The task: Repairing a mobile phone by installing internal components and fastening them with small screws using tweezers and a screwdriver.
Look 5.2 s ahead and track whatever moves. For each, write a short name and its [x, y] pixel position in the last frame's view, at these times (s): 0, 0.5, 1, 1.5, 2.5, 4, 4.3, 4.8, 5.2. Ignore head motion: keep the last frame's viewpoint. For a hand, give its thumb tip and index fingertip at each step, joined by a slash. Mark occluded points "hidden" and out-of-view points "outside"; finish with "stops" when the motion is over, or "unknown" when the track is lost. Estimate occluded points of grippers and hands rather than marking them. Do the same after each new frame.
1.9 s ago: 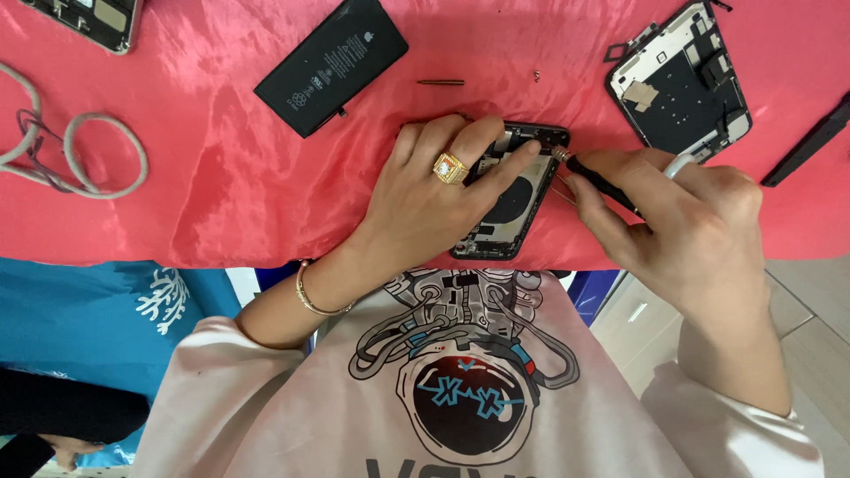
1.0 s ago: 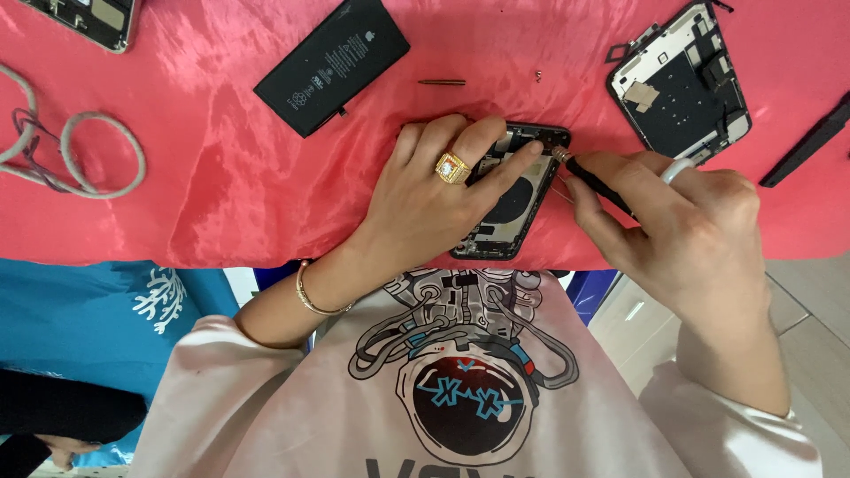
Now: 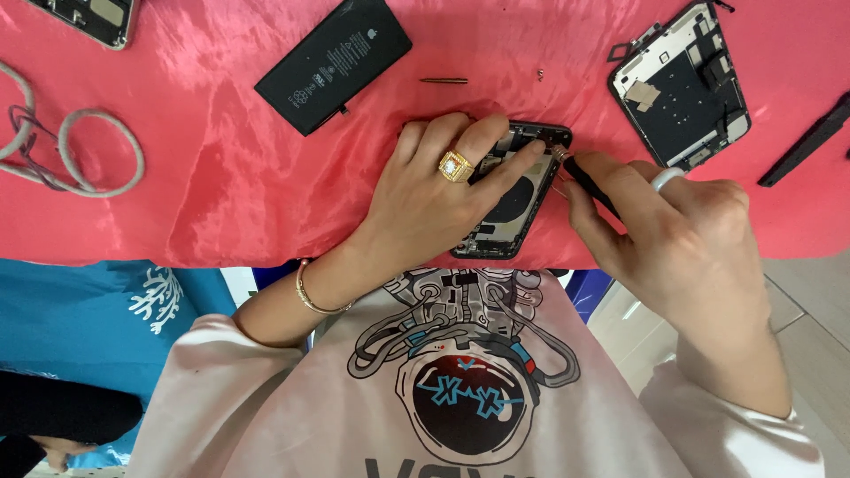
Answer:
black precision screwdriver: [592, 186] [592, 186] [592, 186] [595, 184] [607, 152] [584, 155] stops
metal tweezers: [562, 191] [562, 191] [562, 191] [562, 191] [562, 191] [552, 152] stops
left hand: [498, 153]/[540, 141] [498, 151]/[541, 139] [496, 153]/[542, 141] [499, 152]/[539, 142] [489, 149]/[538, 143] [492, 141]/[510, 122] [490, 142]/[508, 125] [491, 143]/[511, 123] [497, 142]/[515, 116]
right hand: [577, 177]/[590, 155] [579, 174]/[591, 156] [577, 176]/[595, 164] [580, 173]/[595, 158] [631, 165]/[635, 145] [567, 152]/[576, 133] [562, 152]/[575, 136] stops

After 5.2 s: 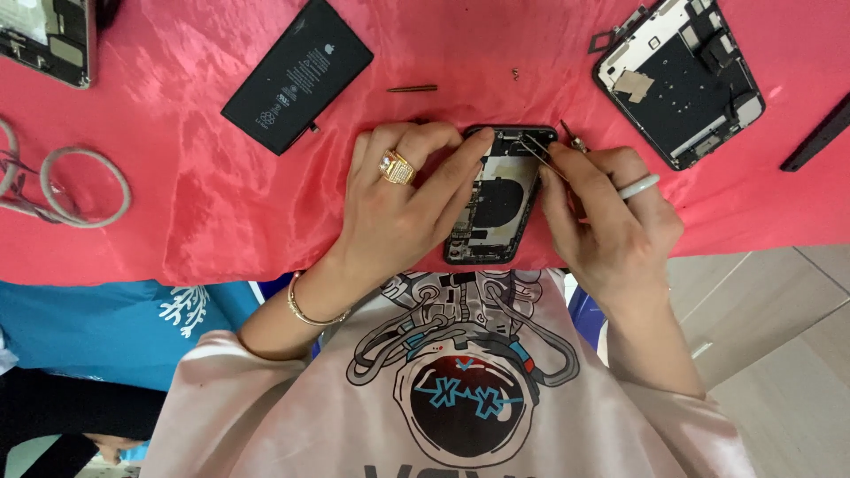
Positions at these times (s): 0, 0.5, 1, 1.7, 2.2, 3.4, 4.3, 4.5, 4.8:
metal tweezers: [545, 157] hidden hidden [572, 157] [557, 149] [559, 139] [602, 167] [578, 190] [589, 191]
open black phone chassis with charging coil: [497, 197] [499, 197] [514, 214] [509, 218] [513, 209] [506, 202] [518, 216] [517, 219] [503, 216]
left hand: [473, 155]/[486, 129] [479, 161]/[491, 130] [489, 169]/[511, 152] [485, 173]/[508, 159] [486, 168]/[509, 147] [477, 160]/[498, 132] [508, 175]/[516, 141] [524, 175]/[528, 140] [505, 177]/[514, 136]
right hand: [548, 165]/[554, 149] [545, 170]/[558, 143] [596, 159]/[583, 166] [582, 183]/[584, 170] [572, 163]/[571, 161] [570, 139]/[569, 149] [614, 185]/[623, 176] [589, 208]/[600, 199] [513, 238]/[550, 223]

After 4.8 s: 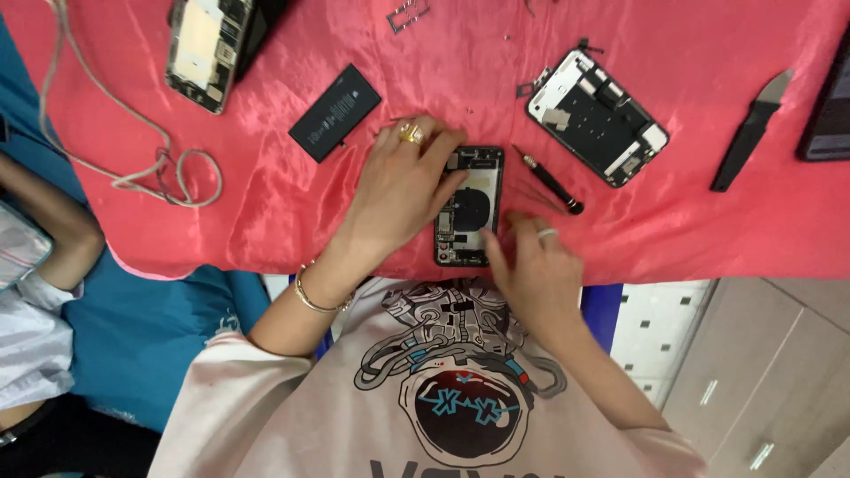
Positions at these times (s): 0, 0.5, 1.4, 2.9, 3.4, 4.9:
metal tweezers: [538, 198] [538, 198] [538, 198] hidden hidden [480, 232]
left hand: [464, 171]/[464, 138] [459, 170]/[453, 141] [407, 124]/[473, 105] [388, 150]/[385, 151] [369, 167]/[368, 162] [419, 211]/[415, 205]
right hand: [483, 233]/[511, 220] [486, 228]/[492, 209] [451, 258]/[445, 226] [539, 203]/[543, 191] [535, 201]/[538, 191] [465, 240]/[465, 223]

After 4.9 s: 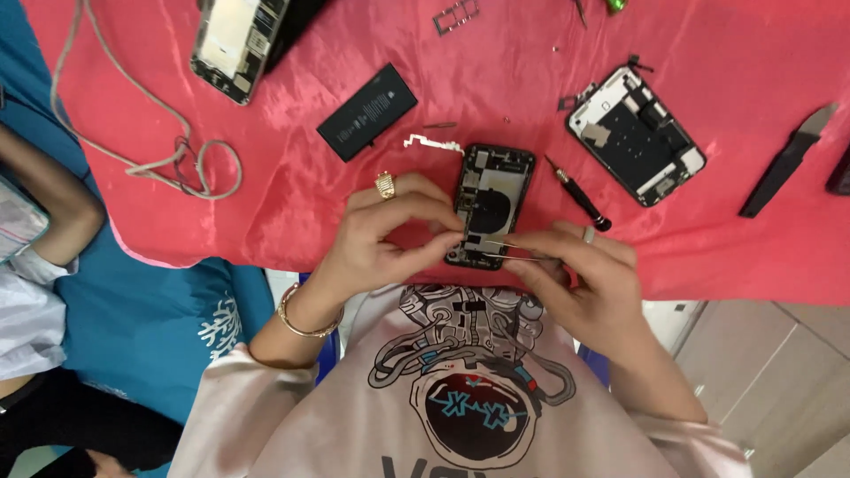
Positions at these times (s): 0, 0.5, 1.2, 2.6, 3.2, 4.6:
metal tweezers: [515, 251] [518, 243] [511, 237] [504, 235] [516, 210] [518, 146]
left hand: [463, 233]/[459, 227] [481, 229]/[481, 227] [486, 236]/[490, 233] [486, 234]/[489, 234] [481, 208]/[485, 211] [464, 164]/[474, 149]
right hand: [501, 261]/[505, 245] [517, 246]/[513, 232] [521, 242]/[524, 228] [520, 248]/[517, 229] [521, 229]/[531, 208] [523, 160]/[530, 152]

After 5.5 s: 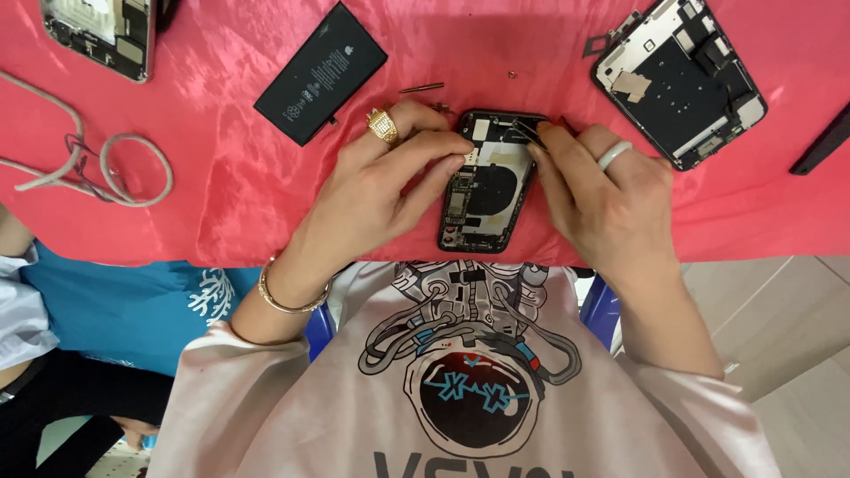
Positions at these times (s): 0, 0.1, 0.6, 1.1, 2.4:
metal tweezers: [533, 134] [532, 135] [536, 133] [533, 139] [545, 232]
left hand: [458, 159]/[466, 142] [458, 162]/[466, 143] [458, 160]/[466, 142] [461, 158]/[469, 142] [506, 223]/[512, 230]
right hand: [538, 141]/[547, 125] [539, 140]/[548, 124] [541, 140]/[546, 125] [543, 146]/[550, 132] [547, 240]/[559, 215]

